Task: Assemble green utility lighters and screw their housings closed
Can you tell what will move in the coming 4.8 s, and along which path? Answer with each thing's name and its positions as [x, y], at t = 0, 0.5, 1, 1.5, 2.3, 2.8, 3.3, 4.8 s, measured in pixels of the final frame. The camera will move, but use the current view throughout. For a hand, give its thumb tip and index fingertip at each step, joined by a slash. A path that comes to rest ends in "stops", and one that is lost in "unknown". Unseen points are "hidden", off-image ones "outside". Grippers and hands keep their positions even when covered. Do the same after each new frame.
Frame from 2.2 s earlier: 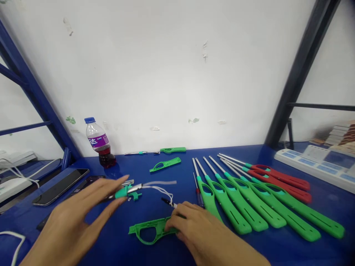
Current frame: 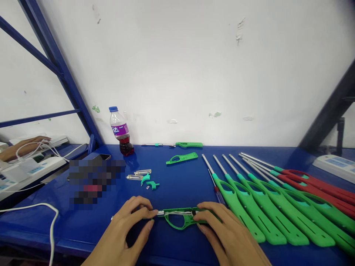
green lighter housing half: [193, 217] [193, 218] [193, 219] [194, 219] [195, 231] stops
metal nozzle tube with teal collar and wires: [150, 214] [150, 215] [148, 215] [148, 215] [149, 220] stops
left hand: [152, 220]/[161, 215] [153, 222]/[163, 220] [151, 220]/[164, 223] [151, 221]/[163, 222] [149, 228]/[164, 226] [148, 229]/[162, 226] [147, 230]/[164, 224] [140, 208]/[150, 205]
right hand: [208, 225]/[195, 221] [207, 224]/[195, 221] [207, 223]/[195, 220] [205, 222]/[196, 213] [202, 223]/[195, 223] [204, 229]/[193, 224] [206, 234]/[195, 234] [204, 232]/[199, 235]

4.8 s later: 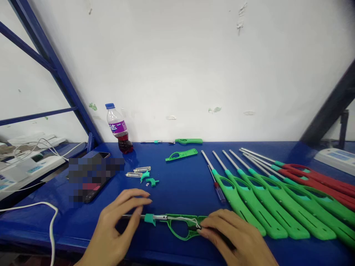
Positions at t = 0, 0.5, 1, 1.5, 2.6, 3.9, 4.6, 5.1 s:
metal nozzle tube with teal collar and wires: [150, 218] [150, 218] [150, 218] [150, 218] [152, 216] [153, 211] stops
teal plastic trigger: [153, 182] [153, 182] [153, 180] [182, 223] [190, 226] [190, 224] stops
left hand: [140, 204]/[150, 201] [148, 177]/[151, 176] [148, 177]/[150, 180] [167, 217]/[182, 217] [175, 218]/[186, 224] [177, 217]/[188, 220] [178, 218]/[187, 222] [177, 218]/[186, 218]
right hand: [204, 227]/[199, 230] [205, 225]/[201, 229] [206, 224]/[201, 228] [206, 225]/[202, 230] [206, 226]/[202, 233] [208, 225]/[197, 219] [204, 227]/[200, 231] [204, 227]/[200, 231]

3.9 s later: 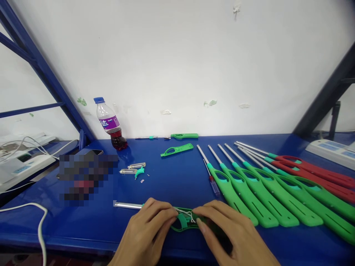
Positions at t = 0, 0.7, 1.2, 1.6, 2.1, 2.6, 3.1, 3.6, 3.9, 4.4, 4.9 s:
right hand: [202, 219]/[191, 214] [198, 222]/[194, 225] [198, 221]/[194, 225] [197, 220]/[193, 224] [197, 221]/[193, 225] [198, 220]/[196, 226] [200, 216]/[195, 224] [198, 220]/[192, 225] stops

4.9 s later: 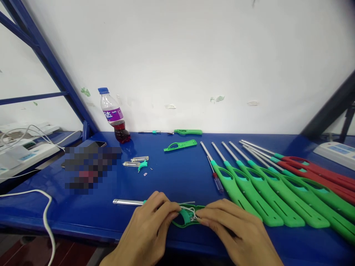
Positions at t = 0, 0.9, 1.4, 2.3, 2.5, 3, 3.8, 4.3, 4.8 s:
left hand: [172, 208]/[183, 213] [173, 210]/[184, 214] [174, 211]/[184, 214] [173, 211]/[184, 213] [172, 213]/[184, 215] [174, 212]/[185, 215] [170, 204]/[183, 205] stops

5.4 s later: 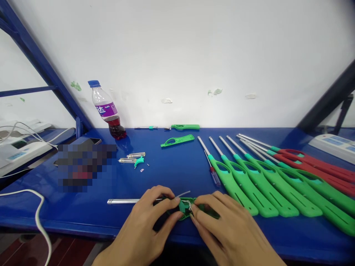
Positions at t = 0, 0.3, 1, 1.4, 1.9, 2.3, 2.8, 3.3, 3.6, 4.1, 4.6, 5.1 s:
clear lighter fuel tank: [127, 160] [127, 160] [127, 160] [127, 160] [127, 160] [127, 160] [126, 161] [126, 161] [124, 164] [162, 181] [194, 164] [197, 162]
left hand: [174, 207]/[181, 204] [175, 208]/[182, 204] [176, 209]/[181, 204] [177, 211]/[182, 204] [176, 208]/[182, 194] [176, 211]/[181, 195] [132, 156]/[135, 157] [129, 159]/[127, 156] [125, 163]/[123, 162] [160, 177]/[166, 179] [145, 163]/[150, 163] [138, 166]/[140, 168]
right hand: [202, 216]/[192, 218] [200, 207]/[194, 212] [193, 200]/[193, 209] [195, 191]/[187, 183] [192, 199]/[184, 204] [193, 199]/[185, 203] [202, 170]/[195, 171] [217, 159]/[211, 161] [211, 162]/[204, 164] [165, 182]/[155, 174] [191, 164]/[179, 164] [195, 161]/[183, 161]

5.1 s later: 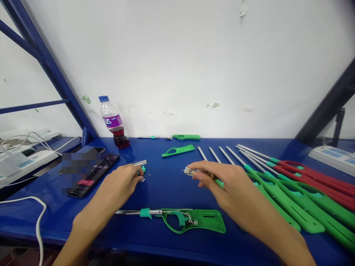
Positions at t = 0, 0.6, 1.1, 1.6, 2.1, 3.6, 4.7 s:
clear lighter fuel tank: [196, 173] [196, 174] [192, 179] [187, 183] [185, 184] [188, 183] [191, 182]
small metal valve lever: [143, 180] [145, 181] [165, 185] [173, 181] [172, 180] [178, 178] [182, 178]
left hand: [140, 176]/[141, 178] [144, 181]/[142, 182] [159, 187]/[161, 193] [165, 180]/[174, 184] [167, 179]/[172, 182] [169, 186]/[185, 177] [161, 187]/[182, 179]
right hand: [195, 172]/[183, 171] [195, 173]/[185, 173] [188, 179]/[177, 178] [186, 183]/[172, 179] [182, 185]/[170, 181] [187, 182]/[172, 178] [188, 178]/[177, 183]

